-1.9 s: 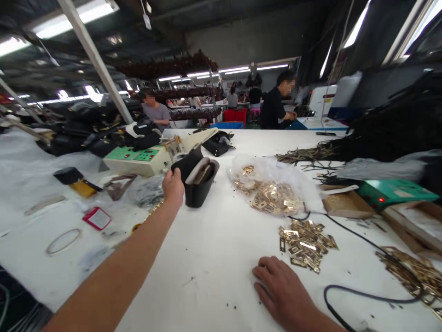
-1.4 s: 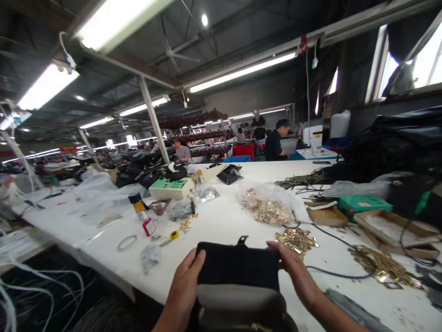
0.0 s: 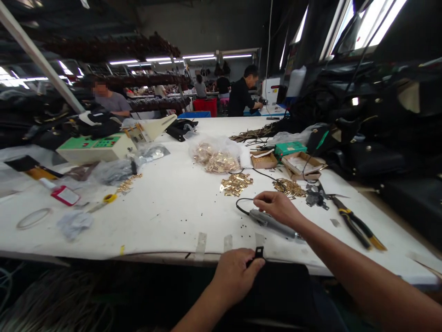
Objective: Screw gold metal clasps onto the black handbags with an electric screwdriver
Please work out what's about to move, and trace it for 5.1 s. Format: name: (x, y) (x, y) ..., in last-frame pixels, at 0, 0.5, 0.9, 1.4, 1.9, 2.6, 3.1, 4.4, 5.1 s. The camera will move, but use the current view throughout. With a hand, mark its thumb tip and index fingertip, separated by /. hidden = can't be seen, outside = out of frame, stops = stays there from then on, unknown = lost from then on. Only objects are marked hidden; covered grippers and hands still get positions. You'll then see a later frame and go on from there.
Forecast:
black handbag with beige lining: (273, 300) (262, 273) (257, 283) (264, 307) (270, 309) (266, 305) stops
left hand: (264, 264)/(257, 276) (254, 253)/(252, 260) (251, 247)/(255, 255) (258, 243)/(260, 255) (260, 239)/(264, 240) (259, 238)/(263, 238) (259, 237)/(259, 235) (261, 234)/(263, 237) (259, 234)/(261, 238)
right hand: (255, 203)/(254, 207) (227, 191)/(227, 189) (228, 185)/(229, 189) (263, 231)/(266, 236) (268, 248)/(264, 245) (266, 240)/(258, 233) (263, 229)/(260, 234) (267, 233)/(261, 234) (261, 234)/(258, 235)

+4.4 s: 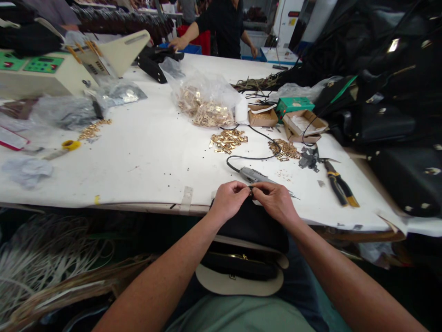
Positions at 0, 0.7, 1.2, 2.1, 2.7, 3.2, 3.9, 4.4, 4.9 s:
left hand: (248, 190)/(250, 193) (247, 190)/(248, 193) (247, 191)/(247, 194) (246, 199)/(249, 193) (247, 200)/(251, 195) (246, 200)/(250, 196) (247, 200)/(251, 196) (249, 191)/(250, 195) (249, 190)/(250, 196)
right hand: (255, 189)/(248, 190) (249, 190)/(246, 191) (252, 199)/(248, 195) (252, 198)/(249, 194) (253, 200)/(250, 195) (250, 197)/(250, 195) (252, 193)/(250, 194) (252, 192)/(251, 193) (253, 188)/(251, 196)

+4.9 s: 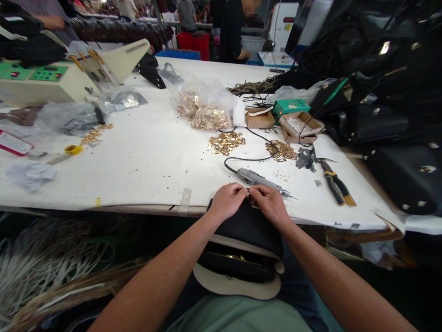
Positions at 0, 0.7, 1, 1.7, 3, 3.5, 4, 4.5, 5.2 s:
black handbag with beige lining: (241, 247) (241, 247) (242, 254) (239, 246) (240, 233) (239, 236) (236, 246) stops
gold clasp front plate: (248, 193) (247, 191) (245, 207) (242, 198) (242, 197) (242, 196) (242, 198) hidden hidden
gold clasp backing plate: hidden hidden hidden hidden hidden (282, 158) (261, 179) (243, 196) (243, 198)
left hand: (246, 191)/(247, 196) (245, 191)/(245, 200) (244, 204)/(244, 206) (240, 211)/(243, 207) (237, 213)/(246, 206) (238, 213)/(246, 206) (240, 215)/(246, 207) stops
right hand: (250, 189)/(248, 196) (250, 189)/(247, 195) (247, 202)/(243, 204) (246, 193)/(241, 195) (284, 160)/(286, 162) (280, 157)/(281, 158) (264, 175)/(263, 175) (248, 193)/(245, 194) (246, 194)/(243, 194)

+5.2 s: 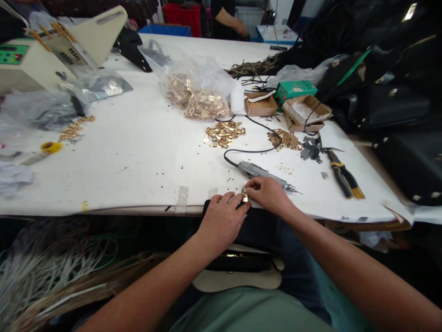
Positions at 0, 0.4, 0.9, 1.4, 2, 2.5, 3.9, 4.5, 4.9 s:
right hand: (248, 191)/(245, 191) (247, 196)/(244, 191) (248, 197)/(243, 191) (248, 197)/(243, 194) (248, 197)/(243, 191) (249, 197)/(243, 189) (248, 198)/(243, 192) (249, 192)/(246, 192) (266, 179)/(266, 171)

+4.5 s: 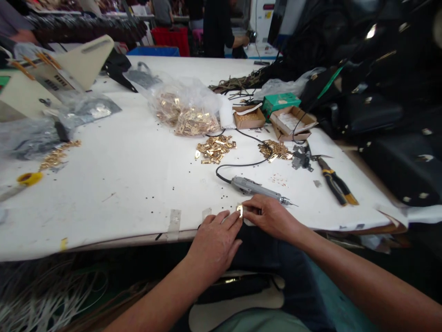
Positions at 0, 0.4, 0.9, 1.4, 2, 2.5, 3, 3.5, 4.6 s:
gray corded electric screwdriver: (258, 190) (256, 189) (332, 148) (325, 153) (278, 184) stops
left hand: (238, 240)/(244, 220) (240, 236)/(243, 219) (241, 233)/(244, 220) (242, 232)/(245, 220) (249, 234)/(244, 224) (244, 230)/(244, 224) stops
right hand: (243, 211)/(241, 210) (260, 194)/(259, 186) (317, 146)/(315, 151) (304, 149)/(304, 158) (258, 179)/(264, 188) (254, 181)/(259, 191) stops

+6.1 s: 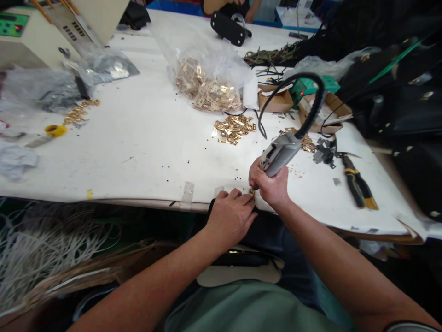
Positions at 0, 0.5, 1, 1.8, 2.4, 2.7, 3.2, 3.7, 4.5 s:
gray corded electric screwdriver: (276, 157) (341, 147) (380, 151) (369, 144) (311, 174) (312, 175) (312, 175) (318, 171) (296, 165)
right hand: (252, 169)/(256, 179) (306, 145)/(299, 160) (358, 139)/(346, 156) (346, 133)/(338, 146) (293, 164)/(288, 178) (294, 165)/(288, 181) (292, 167)/(287, 182) (296, 163)/(291, 179) (265, 166)/(265, 181)

